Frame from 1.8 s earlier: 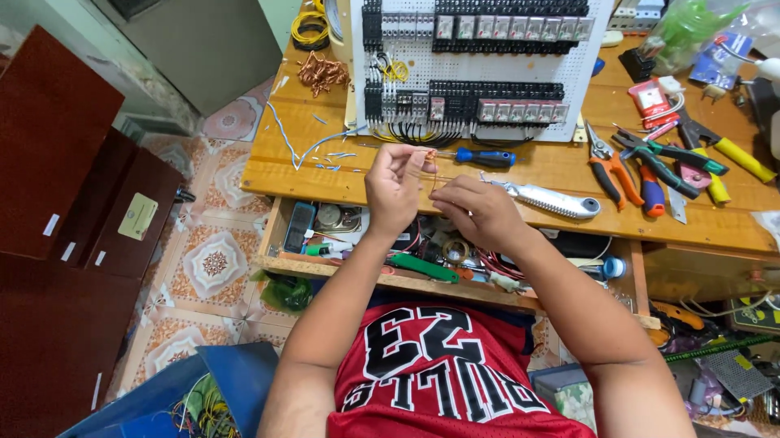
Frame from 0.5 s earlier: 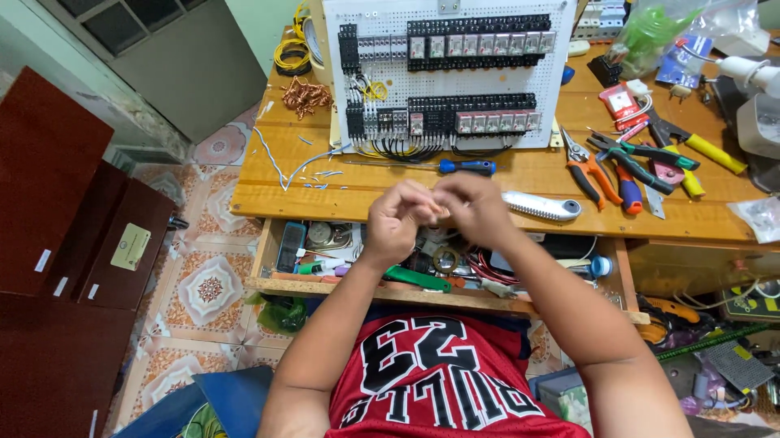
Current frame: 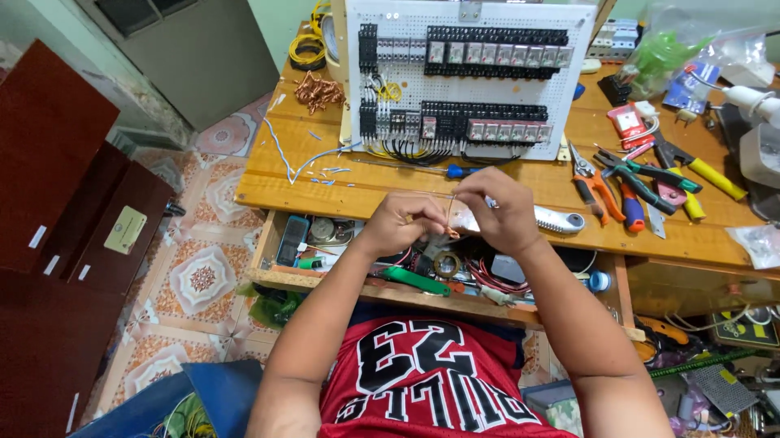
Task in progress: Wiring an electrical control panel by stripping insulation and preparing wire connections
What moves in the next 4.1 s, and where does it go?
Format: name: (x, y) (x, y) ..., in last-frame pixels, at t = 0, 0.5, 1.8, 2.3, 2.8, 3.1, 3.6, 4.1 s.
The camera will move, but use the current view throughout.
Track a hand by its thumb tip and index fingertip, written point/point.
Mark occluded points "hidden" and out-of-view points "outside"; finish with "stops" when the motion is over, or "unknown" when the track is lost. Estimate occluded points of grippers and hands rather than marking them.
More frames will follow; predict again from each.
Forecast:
thin bare copper wire: (452, 227) (423, 204) (435, 221) (430, 198) (405, 177) (431, 208) (434, 215) (428, 193)
left hand: (451, 227)/(449, 227) (433, 183)/(429, 185) (428, 226)/(422, 227) (425, 197)/(422, 199) (408, 165)/(406, 171) (423, 202)/(422, 206) (433, 213)/(427, 217) (421, 189)/(419, 195)
right hand: (454, 194)/(452, 192) (431, 227)/(423, 220) (469, 179)/(463, 173) (463, 196)/(458, 194) (422, 231)/(418, 226) (446, 188)/(443, 188) (466, 175)/(464, 176) (456, 194)/(454, 194)

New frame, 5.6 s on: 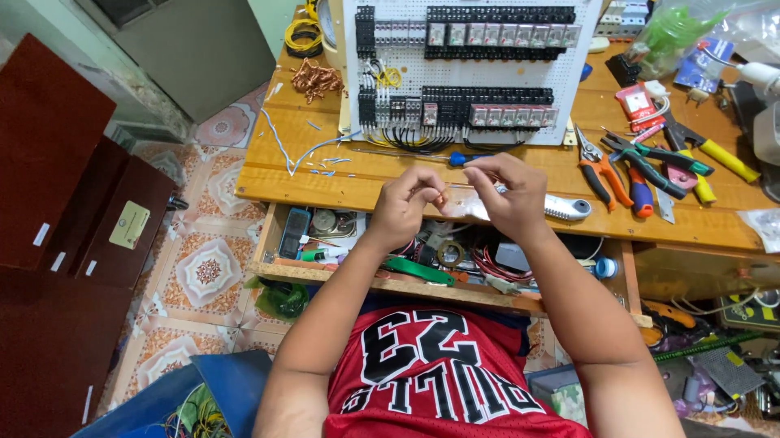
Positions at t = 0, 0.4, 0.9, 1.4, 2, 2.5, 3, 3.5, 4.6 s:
thin bare copper wire: (442, 197) (431, 181) (423, 182) (446, 202) (425, 182) (450, 217) (424, 192) (424, 208) (431, 196)
left hand: (440, 187)/(442, 191) (421, 181)/(423, 172) (419, 178)/(415, 170) (449, 215)/(458, 205) (424, 182)/(421, 172) (450, 224)/(443, 176) (419, 190)/(418, 182) (419, 201)/(422, 198) (425, 201)/(427, 194)
right hand: (465, 170)/(464, 168) (457, 171)/(458, 168) (453, 180)/(452, 176) (457, 185)/(457, 177) (440, 197)/(440, 195) (447, 201)/(445, 195) (433, 199)/(433, 195) (428, 214)/(427, 205) (434, 204)/(434, 198)

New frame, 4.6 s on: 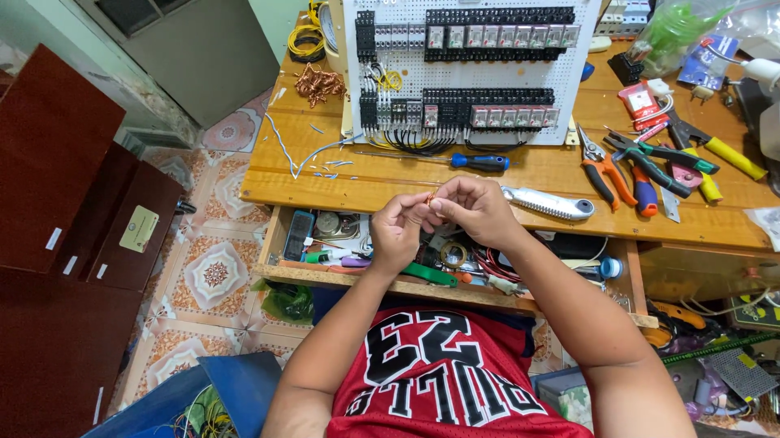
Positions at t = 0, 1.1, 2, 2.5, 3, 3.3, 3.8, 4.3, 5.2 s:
thin bare copper wire: (431, 198) (424, 214) hidden hidden hidden hidden hidden hidden hidden
wavy blue-white insulation strip: (282, 144) (282, 144) (282, 144) (282, 144) (282, 144) (282, 144) (282, 144) (282, 144) (255, 128)
curved blue-white insulation strip: (325, 147) (325, 147) (325, 147) (325, 147) (325, 147) (325, 147) (301, 151) (307, 142) (289, 133)
left hand: (425, 203)/(428, 196) (423, 212)/(422, 181) (305, 64)/(307, 64) (303, 125)/(285, 118) (303, 156)/(294, 135) (293, 141)/(275, 108) (265, 134)/(262, 108) (281, 125)/(278, 121) (235, 97)/(268, 96)
right hand: (434, 206)/(435, 200) (425, 217)/(427, 209) (418, 206)/(416, 195) (416, 203)/(415, 196) (413, 202)/(411, 193) (371, 194)/(363, 162) (307, 140)/(299, 135) (308, 133)/(309, 136) (287, 137)/(291, 128)

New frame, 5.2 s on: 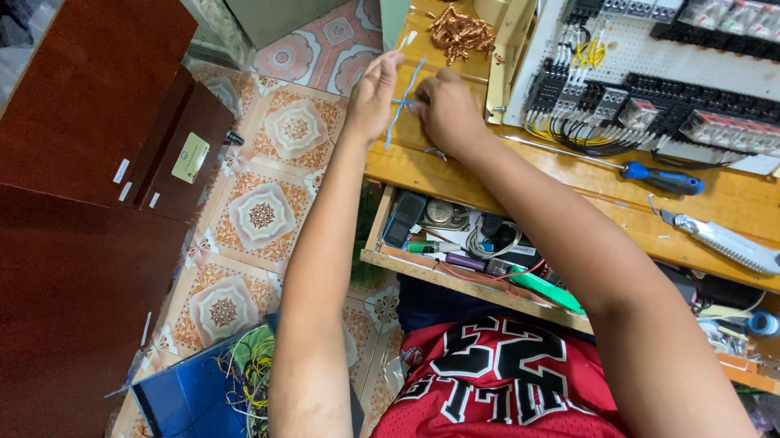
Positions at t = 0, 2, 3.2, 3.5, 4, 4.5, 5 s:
wavy blue-white insulation strip: (401, 105) (330, 70) hidden hidden hidden hidden hidden
left hand: (387, 60)/(406, 55) (333, 53)/(335, 46) (422, 190)/(415, 121) (421, 130)/(407, 74) (353, 51)/(356, 29) (310, 131)/(320, 129) (321, 173)/(315, 160)
right hand: (411, 110)/(419, 99) (363, 69)/(377, 68) (432, 173)/(435, 119) (436, 206)/(442, 135) (376, 144)/(390, 80) (336, 71)/(355, 30) (620, 194)/(617, 147)

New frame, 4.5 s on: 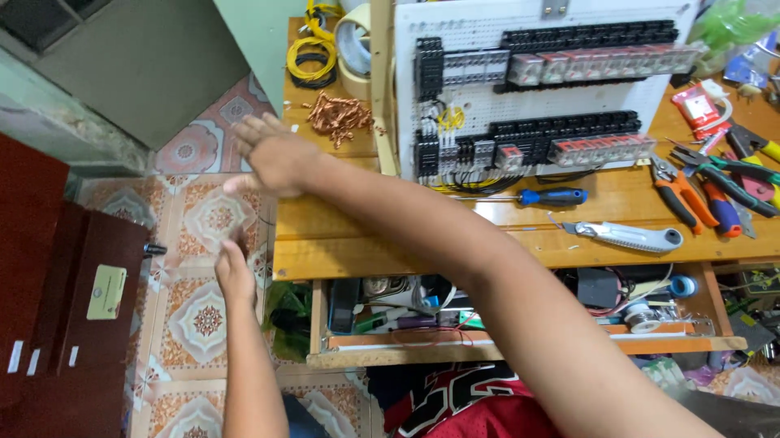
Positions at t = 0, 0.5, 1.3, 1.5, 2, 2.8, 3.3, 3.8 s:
left hand: (226, 241)/(238, 232) (247, 284)/(237, 274) (552, 267)/(537, 267) (560, 283)/(556, 268) (534, 311)/(526, 300) (497, 295)/(496, 295) stops
right hand: (227, 193)/(237, 144) (512, 241)/(495, 202) (645, 297)/(665, 254) (631, 307)/(616, 295) (619, 301)/(601, 292) (613, 300)/(604, 301) (619, 300)/(607, 301) (620, 301)/(608, 300)

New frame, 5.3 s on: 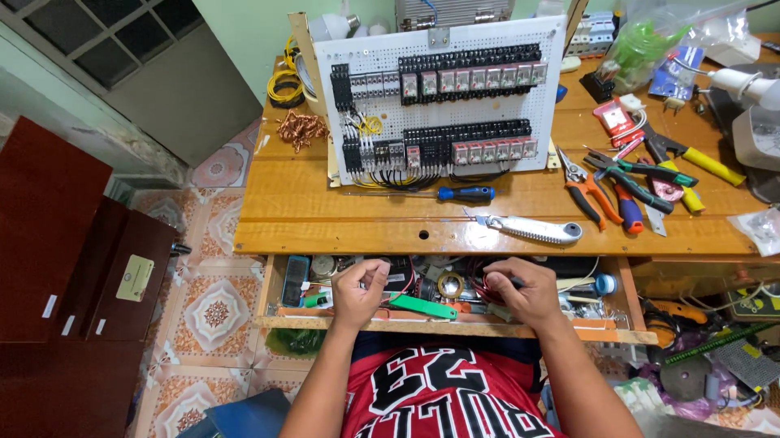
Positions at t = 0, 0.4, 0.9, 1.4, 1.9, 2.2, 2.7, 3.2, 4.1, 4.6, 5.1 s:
red insulated wire: (401, 290) (401, 290) (401, 290) (401, 290) (401, 290) (401, 290) (401, 290) (400, 295) (398, 307) (418, 279) (494, 235)
left hand: (384, 265)/(387, 268) (385, 266)/(387, 267) (386, 265)/(386, 267) (386, 266)/(388, 266) (387, 266)/(389, 267) (390, 267)/(390, 268) (423, 311)/(415, 311) (433, 331)/(421, 318) (383, 314)/(387, 313) (281, 283)/(309, 282) (260, 231)/(263, 234)
right hand: (490, 271)/(484, 273) (487, 272)/(482, 273) (484, 272)/(481, 273) (486, 275)/(483, 275) (486, 274)/(484, 274) (486, 276)/(483, 276) (482, 291)/(479, 292) (460, 319)/(461, 315) (414, 323)/(401, 290) (529, 289)/(530, 286) (727, 240)/(719, 242)

